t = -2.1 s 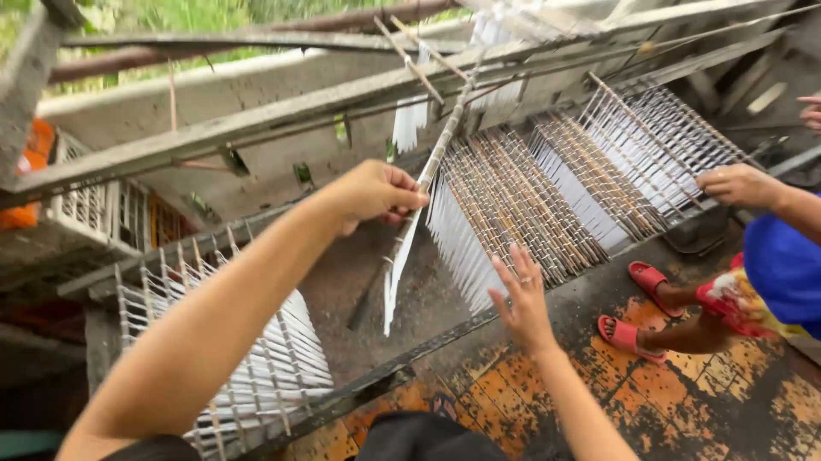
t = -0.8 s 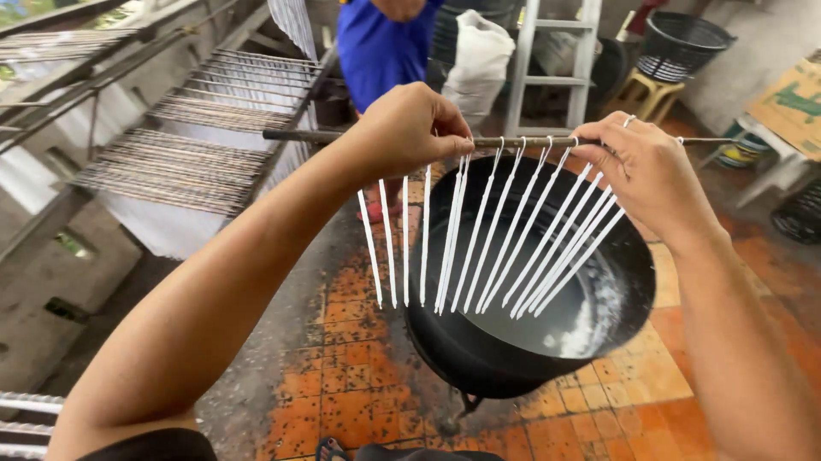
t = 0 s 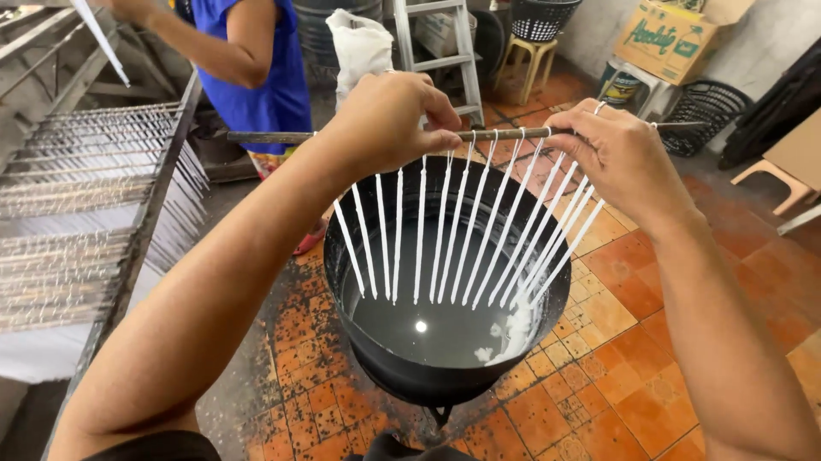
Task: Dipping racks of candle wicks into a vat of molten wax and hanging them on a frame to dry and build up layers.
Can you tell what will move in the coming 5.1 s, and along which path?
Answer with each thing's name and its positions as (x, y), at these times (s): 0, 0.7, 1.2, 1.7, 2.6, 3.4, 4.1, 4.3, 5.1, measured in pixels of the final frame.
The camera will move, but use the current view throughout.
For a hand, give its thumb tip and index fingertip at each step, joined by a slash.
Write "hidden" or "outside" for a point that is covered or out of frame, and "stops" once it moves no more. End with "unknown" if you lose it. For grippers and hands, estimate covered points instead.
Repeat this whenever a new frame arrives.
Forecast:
wooden rod with hanging white candle wicks: (468, 173) (443, 161) (441, 185) (433, 233) (435, 316) (450, 271) (466, 233) (466, 224) (464, 218)
left hand: (463, 143)/(456, 134) (444, 148)/(433, 146) (434, 174)/(428, 173) (429, 245)/(422, 241) (425, 327)/(429, 323) (442, 273)/(440, 270) (457, 226)/(453, 218) (456, 215)/(453, 207) (458, 207)/(453, 203)
right hand: (553, 147)/(547, 127) (516, 128)/(521, 90) (491, 297)/(485, 283) (489, 315)/(490, 305) (486, 304)/(488, 300) (482, 259)/(485, 242) (506, 218)/(506, 213) (512, 204)/(512, 201) (510, 199)/(511, 194)

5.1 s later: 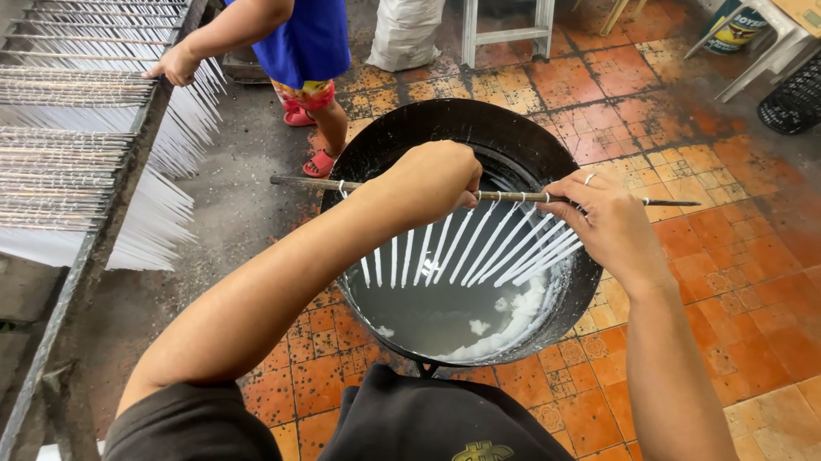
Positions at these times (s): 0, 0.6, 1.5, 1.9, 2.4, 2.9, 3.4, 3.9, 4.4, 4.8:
wooden rod with hanging white candle wicks: (475, 218) (468, 215) (458, 166) (445, 227) (441, 263) (449, 248) (461, 239) (486, 225) (504, 208) (514, 200)
left hand: (470, 201)/(466, 195) (462, 202)/(452, 201) (449, 161)/(443, 160) (437, 238)/(433, 238) (421, 272)/(430, 269) (442, 253)/(437, 253) (453, 236)/(449, 231) (471, 211)/(468, 206) (493, 188)/(489, 182) (503, 177)/(501, 172)
right hand: (541, 206)/(545, 198) (576, 215)/(572, 195) (484, 311)/(490, 299) (484, 307)/(492, 297) (485, 306)/(490, 300) (485, 311)/(488, 317) (498, 312)/(503, 302) (580, 248)/(584, 224) (566, 258)/(563, 238) (541, 275)/(541, 257)

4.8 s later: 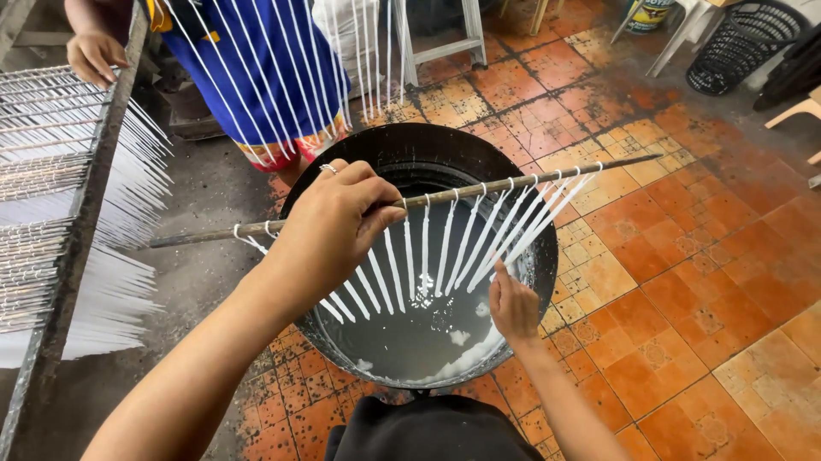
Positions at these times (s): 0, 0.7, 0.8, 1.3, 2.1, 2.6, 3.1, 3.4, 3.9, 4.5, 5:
wooden rod with hanging white candle wicks: (417, 230) (417, 228) (418, 229) (409, 231) (406, 234) (416, 241) (427, 240) (425, 230) (397, 211) (413, 259) (418, 273)
left hand: (400, 211)/(399, 206) (396, 210)/(395, 204) (395, 209)/(395, 205) (391, 212)/(390, 208) (392, 217)/(387, 214) (398, 225)/(392, 221) (402, 226)/(396, 214) (398, 216)/(392, 204) (388, 191)/(384, 187) (406, 271)/(403, 269) (413, 282)/(410, 281)
right hand: (495, 282)/(493, 264) (484, 281)/(489, 255) (484, 281)/(490, 252) (510, 295)/(515, 266) (535, 225)/(568, 178) (523, 266)/(533, 224) (511, 280)/(518, 246) (507, 289)/(518, 248) (476, 335)/(487, 339) (481, 339)/(482, 349) (478, 333)/(490, 350)

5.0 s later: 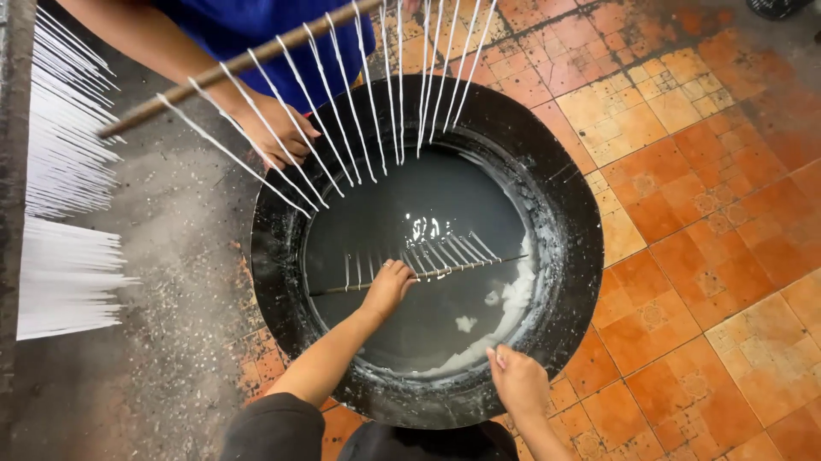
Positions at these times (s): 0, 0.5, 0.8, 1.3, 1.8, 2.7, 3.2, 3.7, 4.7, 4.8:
wooden rod with hanging white candle wicks: (421, 268) (422, 285) (430, 318) (442, 438) outside (452, 423) (445, 376) (428, 232) (422, 276) (421, 275)
left hand: (415, 279)/(411, 276) (414, 291)/(409, 286) (416, 314)/(411, 307) (431, 423)/(419, 410) (435, 449)/(422, 438) (487, 421)/(468, 389) (454, 364)/(432, 353) (415, 222)/(410, 219) (409, 290)/(414, 290) (415, 288)/(414, 290)
right hand: (490, 353)/(504, 376) (482, 367)/(485, 342) (548, 343)/(542, 331) (658, 420)/(638, 373) (672, 449)/(662, 405) (641, 407)/(630, 356) (615, 369)/(603, 318) (498, 330)/(502, 326) (490, 351)/(486, 341) (490, 353)/(489, 353)

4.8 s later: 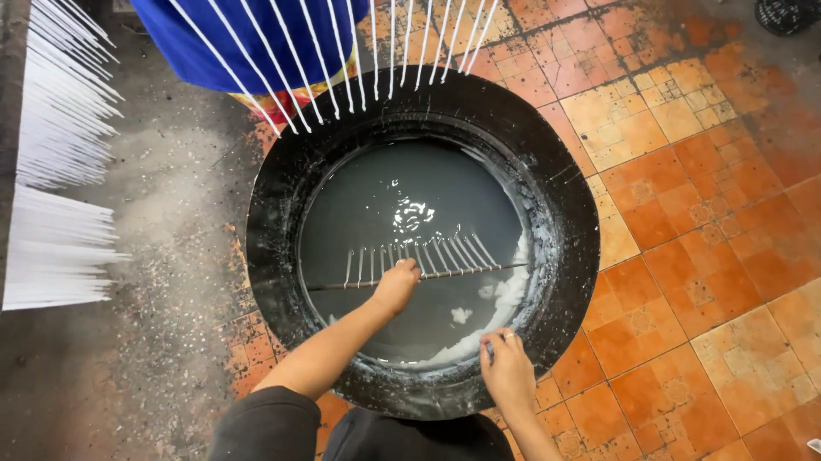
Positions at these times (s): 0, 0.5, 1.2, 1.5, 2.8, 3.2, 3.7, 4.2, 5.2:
wooden rod with hanging white candle wicks: (418, 268) (430, 270) (446, 347) (443, 390) (438, 375) (443, 373) (457, 368) (428, 234) (419, 270)
left hand: (412, 280)/(410, 282) (421, 274)/(417, 268) (445, 326)/(430, 314) (440, 345)/(419, 339) (433, 439)/(431, 387) (435, 427)/(429, 380) (450, 347)/(440, 330) (425, 216)/(416, 209) (417, 283)/(413, 280)
right hand: (484, 348)/(482, 348) (471, 351)/(495, 375) (591, 365)/(605, 350) (522, 387)/(524, 363) (531, 366)/(539, 344) (531, 363)/(537, 345) (530, 358)/(536, 346) (511, 324)/(516, 293) (485, 339)/(489, 330)

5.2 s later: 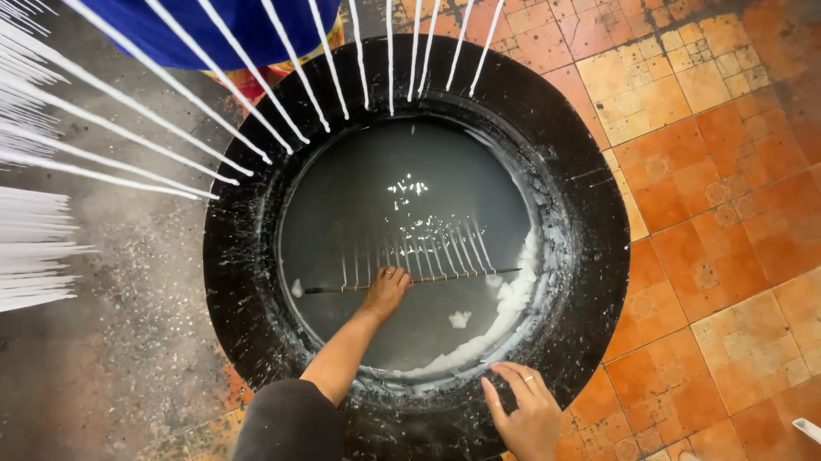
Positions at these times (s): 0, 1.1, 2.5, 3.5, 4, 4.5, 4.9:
wooden rod with hanging white candle wicks: (413, 270) (431, 299) outside outside outside outside outside
left hand: (410, 285)/(406, 281) (422, 303)/(412, 298) outside outside outside outside outside
right hand: (487, 380)/(493, 367) (481, 404)/(485, 383) outside outside outside outside (379, 455)/outside

